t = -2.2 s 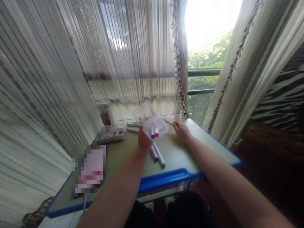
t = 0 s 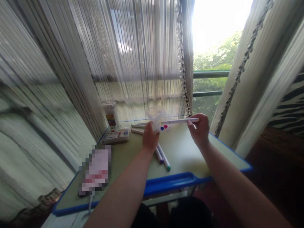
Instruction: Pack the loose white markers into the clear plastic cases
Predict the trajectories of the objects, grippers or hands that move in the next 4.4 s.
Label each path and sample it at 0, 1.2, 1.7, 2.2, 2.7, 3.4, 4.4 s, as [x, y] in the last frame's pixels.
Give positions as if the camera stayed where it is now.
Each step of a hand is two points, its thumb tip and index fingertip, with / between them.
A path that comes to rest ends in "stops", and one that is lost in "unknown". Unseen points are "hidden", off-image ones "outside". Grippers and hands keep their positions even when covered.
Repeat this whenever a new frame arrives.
clear plastic marker case: [161, 122] [164, 121] [164, 123] [164, 123] [163, 122] [154, 122] [156, 123]
white marker with yellow cap: [181, 121] [170, 125] [172, 128] [169, 128] [168, 127] [159, 127] [160, 128]
white marker with green cap: [164, 158] [164, 158] [164, 158] [164, 158] [164, 158] [164, 158] [175, 149]
right hand: [189, 121]/[194, 117] [172, 129]/[173, 121] [171, 130]/[176, 129] [172, 132]/[171, 128] [178, 129]/[178, 126] [162, 147]/[159, 144] [169, 141]/[165, 138]

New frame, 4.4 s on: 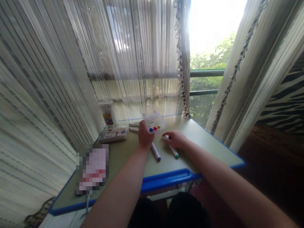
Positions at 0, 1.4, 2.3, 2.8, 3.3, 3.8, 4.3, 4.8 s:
white marker with green cap: [172, 148] [171, 122] [173, 122] [175, 132] [173, 128] [167, 127] stops
right hand: [166, 140]/[162, 136] [170, 126]/[172, 123] [172, 124]/[173, 122] [171, 134]/[175, 131] [168, 131]/[175, 120] [169, 131]/[166, 123] [168, 130]/[166, 124] [169, 130]/[167, 126]

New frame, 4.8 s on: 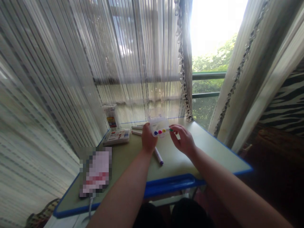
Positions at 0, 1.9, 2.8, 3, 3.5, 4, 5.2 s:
clear plastic marker case: [159, 125] [147, 123] [155, 126] [158, 128] stops
white marker with yellow cap: [163, 130] [153, 127] [159, 132] [162, 133] [160, 133] hidden [162, 134]
white marker with green cap: [168, 130] [156, 125] [162, 130] [165, 132] [164, 133] hidden [166, 133]
white marker with purple cap: [159, 156] [167, 128] [184, 133] [184, 137] [184, 139] [170, 136] [162, 130]
right hand: [172, 133]/[169, 129] [169, 136]/[171, 138] [176, 130]/[176, 133] [175, 133]/[176, 133] [177, 136]/[175, 135] [166, 137]/[168, 135] [167, 136]/[166, 127]

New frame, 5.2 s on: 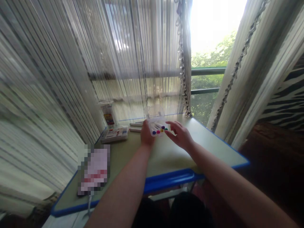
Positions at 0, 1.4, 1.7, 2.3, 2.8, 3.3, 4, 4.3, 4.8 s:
clear plastic marker case: [158, 125] [172, 120] [168, 122] [170, 120] [169, 122] [169, 121] [171, 121] [171, 122] [170, 124]
white marker with yellow cap: [161, 130] [171, 128] [167, 131] [169, 129] [168, 129] [168, 128] [170, 129] [170, 128] hidden
white marker with green cap: [165, 129] [175, 130] [172, 132] [174, 129] [173, 129] [173, 128] [174, 129] [174, 128] [174, 131]
white marker with purple cap: [161, 127] [174, 126] [170, 128] [172, 126] [171, 126] [171, 125] [172, 125] [172, 125] [172, 128]
white marker with red cap: [135, 130] [135, 130] [134, 131] [138, 128] [144, 113] [156, 123] [151, 124] [156, 127] [162, 134]
left hand: [156, 128]/[152, 123] [150, 135]/[152, 131] [147, 133]/[148, 133] [142, 134]/[140, 132] [148, 122]/[146, 116] [159, 124]/[159, 121] [157, 123]/[154, 121] [163, 127]/[162, 125] [167, 129]/[164, 129]
right hand: [167, 132]/[165, 124] [169, 130]/[173, 122] [166, 132]/[169, 123] [169, 130]/[171, 120] [170, 130]/[173, 119] [170, 130]/[172, 119] [175, 130]/[175, 119] [174, 129]/[174, 119] [170, 131]/[171, 121]

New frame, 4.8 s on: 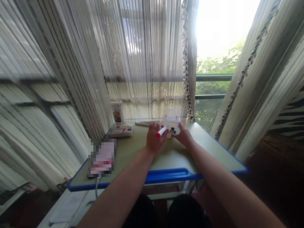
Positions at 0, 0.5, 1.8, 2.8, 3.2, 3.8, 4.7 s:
white marker with red cap: [161, 132] [164, 134] [168, 126] stops
white marker with dark green cap: [158, 125] [158, 125] [158, 125] [159, 128] [162, 132] [154, 118] [163, 123]
left hand: [167, 129]/[164, 128] [168, 131]/[166, 128] [155, 127]/[153, 117] [157, 134]/[156, 132] [158, 135]/[157, 135] [151, 120]/[146, 111] [162, 125]/[160, 118]

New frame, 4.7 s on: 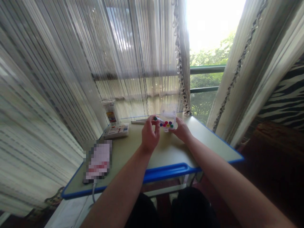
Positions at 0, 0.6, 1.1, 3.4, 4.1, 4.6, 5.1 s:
white marker with dark cap: [143, 120] [143, 120] [143, 120] [145, 119] [146, 118] [163, 121] [162, 123]
left hand: [158, 122]/[156, 116] [160, 124]/[162, 120] [159, 127]/[165, 119] [135, 118]/[139, 117] [129, 115]/[130, 116] [161, 124]/[161, 120] [160, 125]/[163, 119]

